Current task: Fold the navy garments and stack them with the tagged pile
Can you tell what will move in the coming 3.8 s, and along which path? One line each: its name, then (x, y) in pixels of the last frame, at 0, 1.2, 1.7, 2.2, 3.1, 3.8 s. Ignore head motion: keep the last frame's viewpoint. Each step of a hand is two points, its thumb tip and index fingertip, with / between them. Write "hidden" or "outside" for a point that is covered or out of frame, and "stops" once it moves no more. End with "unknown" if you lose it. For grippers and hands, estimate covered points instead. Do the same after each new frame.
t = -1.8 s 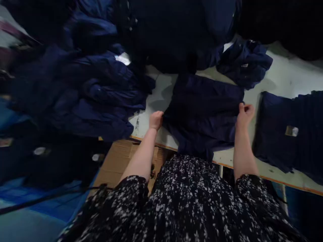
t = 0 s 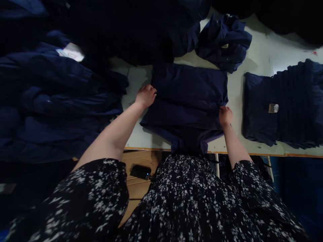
navy garment with brown hang tag: (188, 104) (191, 103) (191, 101) (189, 97) stops
left hand: (156, 94)/(157, 93) (174, 146)/(182, 141) (176, 152)/(182, 152) (173, 117)/(175, 122) (190, 111)/(186, 108) (182, 101)/(183, 99)
right hand: (219, 109)/(218, 107) (203, 146)/(198, 140) (202, 149)/(200, 149) (205, 121)/(207, 124) (203, 107)/(206, 104) (203, 102)/(204, 100)

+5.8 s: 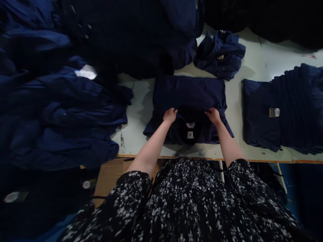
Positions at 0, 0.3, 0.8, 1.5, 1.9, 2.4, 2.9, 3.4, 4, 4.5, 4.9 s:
left hand: (176, 110)/(175, 113) (178, 113)/(178, 111) (186, 127)/(187, 127) (186, 141)/(186, 139) (186, 139)/(187, 139) (186, 138)/(187, 137) (187, 136)/(188, 137) (187, 139)/(189, 138) (189, 143)/(187, 143) (186, 130)/(188, 120) (183, 123)/(187, 122)
right hand: (205, 112)/(206, 113) (205, 114)/(205, 111) (196, 128)/(193, 125) (193, 139)/(192, 139) (193, 139)/(190, 140) (191, 136)/(190, 133) (193, 137)/(193, 130) (198, 133)/(195, 134) (199, 127)/(195, 123) (193, 129)/(191, 122) (194, 126)/(191, 119)

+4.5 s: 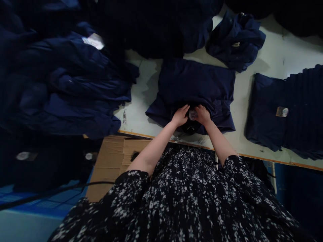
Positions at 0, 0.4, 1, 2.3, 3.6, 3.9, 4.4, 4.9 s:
left hand: (187, 117)/(191, 108) (186, 110)/(190, 109) (191, 116)/(190, 113) (187, 131)/(190, 130) (177, 107)/(181, 108) (180, 104)/(179, 106) (184, 99)/(181, 98) (183, 92)/(179, 97)
right hand: (194, 118)/(194, 110) (196, 114)/(194, 107) (197, 100)/(197, 97) (195, 133)/(195, 133) (214, 115)/(209, 112) (209, 114)/(208, 114) (204, 100)/(206, 104) unknown

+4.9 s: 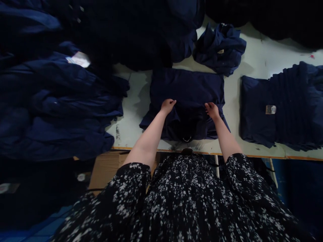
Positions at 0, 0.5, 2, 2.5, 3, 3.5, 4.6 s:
navy garment with brown hang tag: (187, 103) (187, 104) (187, 103) (186, 106) (187, 111) (188, 111) (188, 119)
left hand: (176, 101)/(172, 106) (172, 106)/(170, 110) (183, 121)/(185, 110) (183, 112)/(183, 103) (182, 103)/(181, 95) (180, 98)/(179, 92) (168, 131)/(169, 134)

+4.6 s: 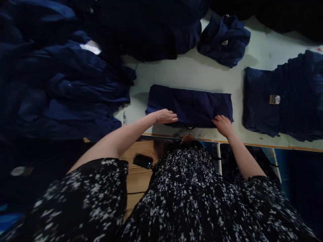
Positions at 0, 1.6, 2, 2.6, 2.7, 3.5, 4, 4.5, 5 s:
navy garment with brown hang tag: (191, 107) (189, 109) (188, 106) (189, 104) (189, 105) (189, 105) (192, 105) (187, 112) (186, 113)
left hand: (172, 118)/(172, 121) (154, 81)/(151, 84) (153, 88)/(150, 88) (174, 111)/(170, 99) (173, 111)/(170, 99) (170, 118)/(172, 118) (165, 85)/(170, 86) (170, 92)/(172, 91) (172, 103)/(174, 98)
right hand: (218, 123)/(212, 121) (228, 93)/(232, 96) (225, 100)/(227, 101) (203, 115)/(205, 105) (203, 116)/(205, 106) (205, 121)/(201, 118) (219, 97)/(213, 94) (203, 96)/(200, 91) (206, 106)/(204, 101)

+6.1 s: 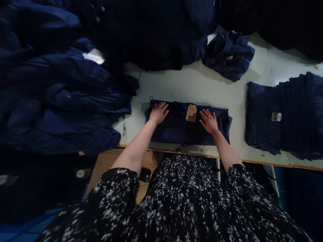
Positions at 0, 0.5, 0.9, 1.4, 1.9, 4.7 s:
navy garment with brown hang tag: (189, 124) (189, 123) (189, 123) (190, 123) (191, 124) (261, 114)

